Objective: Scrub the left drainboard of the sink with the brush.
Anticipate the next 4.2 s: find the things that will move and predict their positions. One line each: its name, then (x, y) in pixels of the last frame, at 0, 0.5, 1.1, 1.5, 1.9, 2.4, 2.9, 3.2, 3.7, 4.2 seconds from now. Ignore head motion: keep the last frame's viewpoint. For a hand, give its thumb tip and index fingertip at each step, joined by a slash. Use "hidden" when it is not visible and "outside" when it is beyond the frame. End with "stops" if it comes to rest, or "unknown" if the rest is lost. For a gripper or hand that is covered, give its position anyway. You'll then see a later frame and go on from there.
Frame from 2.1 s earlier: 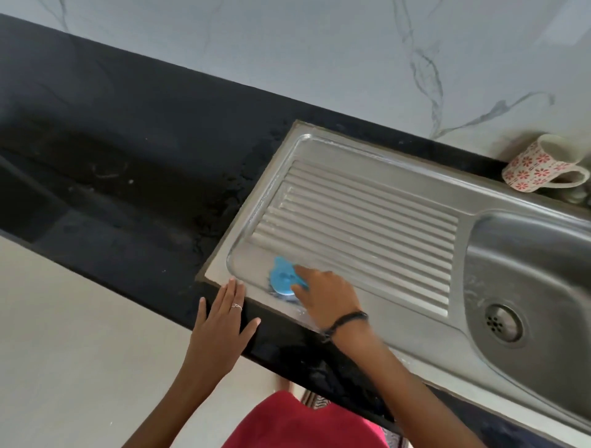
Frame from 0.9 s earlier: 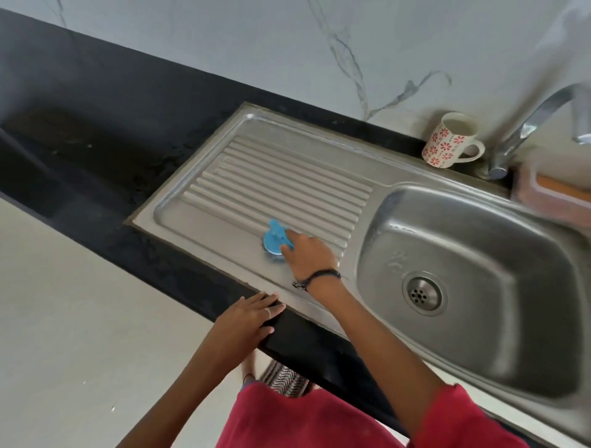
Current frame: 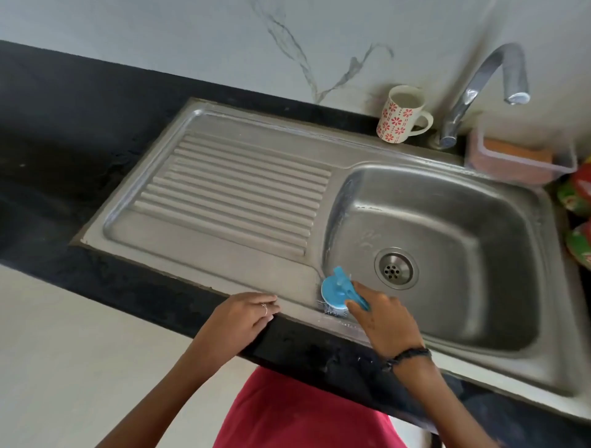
blue dish brush: (342, 290) (328, 284) (339, 224) (347, 191) (334, 261) (385, 192) (341, 201) (352, 171) (366, 168) (450, 231)
left hand: (274, 324)/(283, 323) (277, 279)/(283, 276) (317, 254)/(309, 188) (316, 248)/(310, 182) (330, 238)/(326, 177) (349, 226)/(345, 168) (330, 224)/(319, 170) (329, 229)/(321, 178) (329, 232)/(320, 170) (382, 265)/(389, 195)
right hand: (346, 294)/(343, 272) (336, 283)/(335, 271) (348, 220)/(347, 220) (355, 185)/(357, 185) (343, 250)/(345, 249) (388, 186)/(395, 180) (354, 189)/(355, 180) (362, 161)/(366, 154) (378, 162)/(381, 158) (470, 229)/(478, 234)

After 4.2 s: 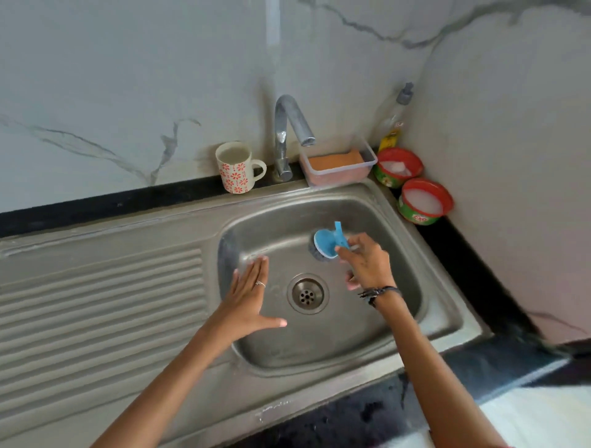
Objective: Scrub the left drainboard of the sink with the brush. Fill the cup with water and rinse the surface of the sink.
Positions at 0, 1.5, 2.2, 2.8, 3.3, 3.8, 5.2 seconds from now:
blue dish brush: (331, 242) (435, 248) (454, 252) (454, 252) hidden hidden hidden
white mug with red flower pattern: (235, 168) (235, 168) (235, 168) (241, 166) (218, 183) (100, 234) outside
left hand: (291, 319)/(264, 252) (428, 271)/(422, 243) (273, 237)/(256, 210) (210, 230)/(198, 204) (141, 292)/(129, 264) (49, 316)/(63, 309) outside
right hand: (339, 248)/(347, 248) (473, 251)/(469, 246) (283, 196)/(282, 196) (242, 158)/(252, 167) (215, 168)/(231, 178) (91, 208)/(112, 215) outside

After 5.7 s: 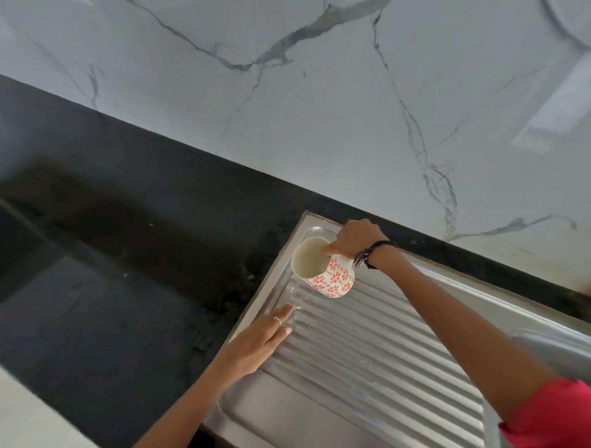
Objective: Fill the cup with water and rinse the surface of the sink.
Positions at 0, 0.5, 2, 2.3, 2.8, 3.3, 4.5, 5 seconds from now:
white mug with red flower pattern: (323, 268) (311, 305) (334, 434) outside outside outside (354, 398) (363, 354)
left hand: (292, 327)/(295, 299) (274, 356)/(265, 328) outside/(309, 413) outside/(293, 404) outside outside (301, 362)/(279, 311) (302, 309)/(288, 295)
right hand: (319, 243)/(347, 247) (293, 283)/(313, 266) (311, 399)/(332, 378) (352, 422)/(360, 399) outside outside (331, 337)/(362, 356) (348, 308)/(376, 332)

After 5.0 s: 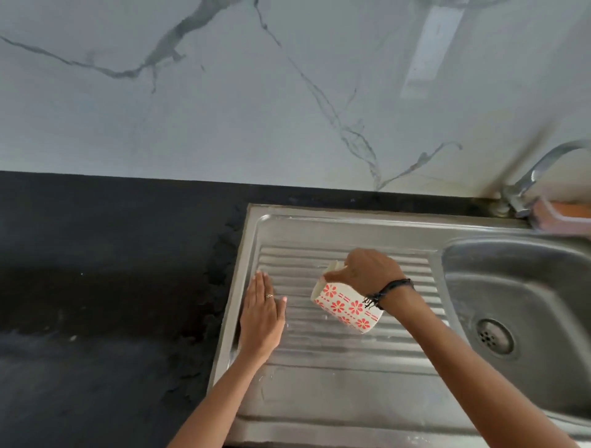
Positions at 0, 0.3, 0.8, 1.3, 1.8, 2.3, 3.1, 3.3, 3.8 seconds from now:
white mug with red flower pattern: (346, 301) (344, 271) (332, 248) (336, 221) (353, 215) (370, 225) (417, 243) (402, 227) (418, 222)
left hand: (279, 291)/(262, 285) (287, 280)/(272, 257) (287, 239)/(272, 226) (287, 212)/(267, 201) (313, 226)/(307, 206) (344, 242)/(337, 240) (356, 233)/(349, 214) (310, 226)/(293, 210) (357, 214)/(356, 204)
right hand: (321, 270)/(351, 280) (342, 239)/(358, 270) (318, 220)/(339, 233) (329, 200)/(341, 211) (353, 194)/(361, 213) (369, 202)/(374, 220) (419, 219)/(423, 235) (394, 202)/(401, 218) (418, 201)/(418, 217)

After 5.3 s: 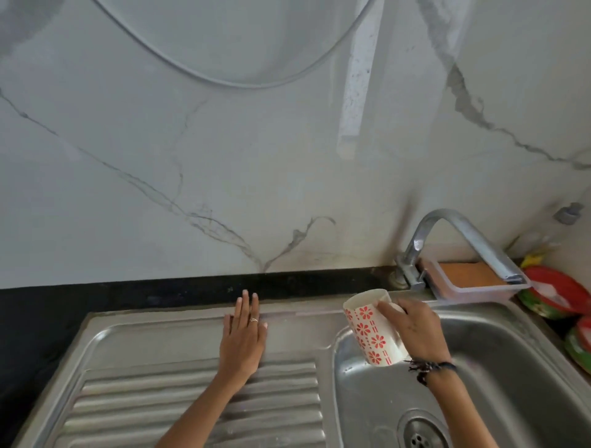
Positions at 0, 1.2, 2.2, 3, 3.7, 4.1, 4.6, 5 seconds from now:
white mug with red flower pattern: (375, 328) (222, 405) (283, 401) (378, 390) (287, 400) (279, 408) (360, 417) (306, 417)
left hand: (261, 319)/(253, 296) (128, 363)/(116, 341) (274, 376)/(266, 346) (333, 334)/(304, 312) (104, 392)/(99, 374) (148, 390)/(136, 367) (305, 388)/(300, 354) (81, 440)/(60, 424)
right hand: (378, 300)/(382, 323) (250, 388)/(238, 428) (309, 383)/(308, 426) (401, 373)/(409, 415) (311, 376)/(311, 418) (305, 386)/(303, 425) (386, 392)/(389, 441) (330, 387)/(332, 429)

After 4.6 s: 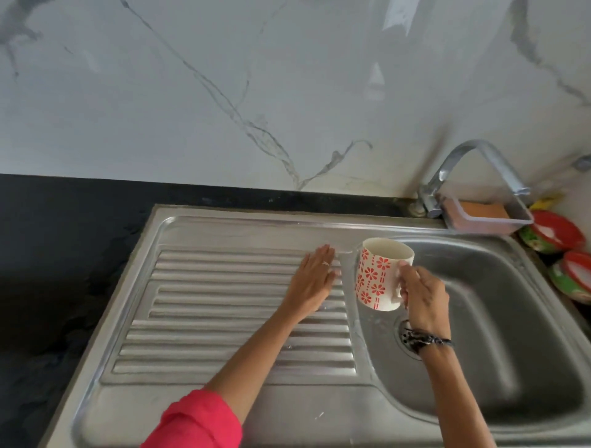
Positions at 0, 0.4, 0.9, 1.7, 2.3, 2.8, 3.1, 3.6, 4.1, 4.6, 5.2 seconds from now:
white mug with red flower pattern: (383, 274) (344, 270) (345, 277) (234, 298) (319, 262) (386, 273) (406, 279) (424, 298) (357, 334) (392, 382) (411, 394)
left hand: (336, 267)/(330, 249) (167, 283)/(148, 273) (327, 315)/(314, 283) (172, 311)/(160, 307) (200, 301)/(181, 286) (358, 316)/(346, 295) (273, 297)/(254, 277) (374, 310)/(360, 282) (145, 355)/(127, 336) (308, 379)/(297, 336) (147, 381)/(120, 356)
right hand: (405, 260)/(403, 287) (363, 253)/(362, 278) (362, 258)/(368, 284) (221, 289)/(223, 286) (325, 244)/(328, 260) (398, 258)/(411, 282) (419, 267)/(433, 289) (441, 287)/(453, 313) (377, 318)/(393, 354) (423, 366)/(429, 404) (450, 383)/(447, 415)

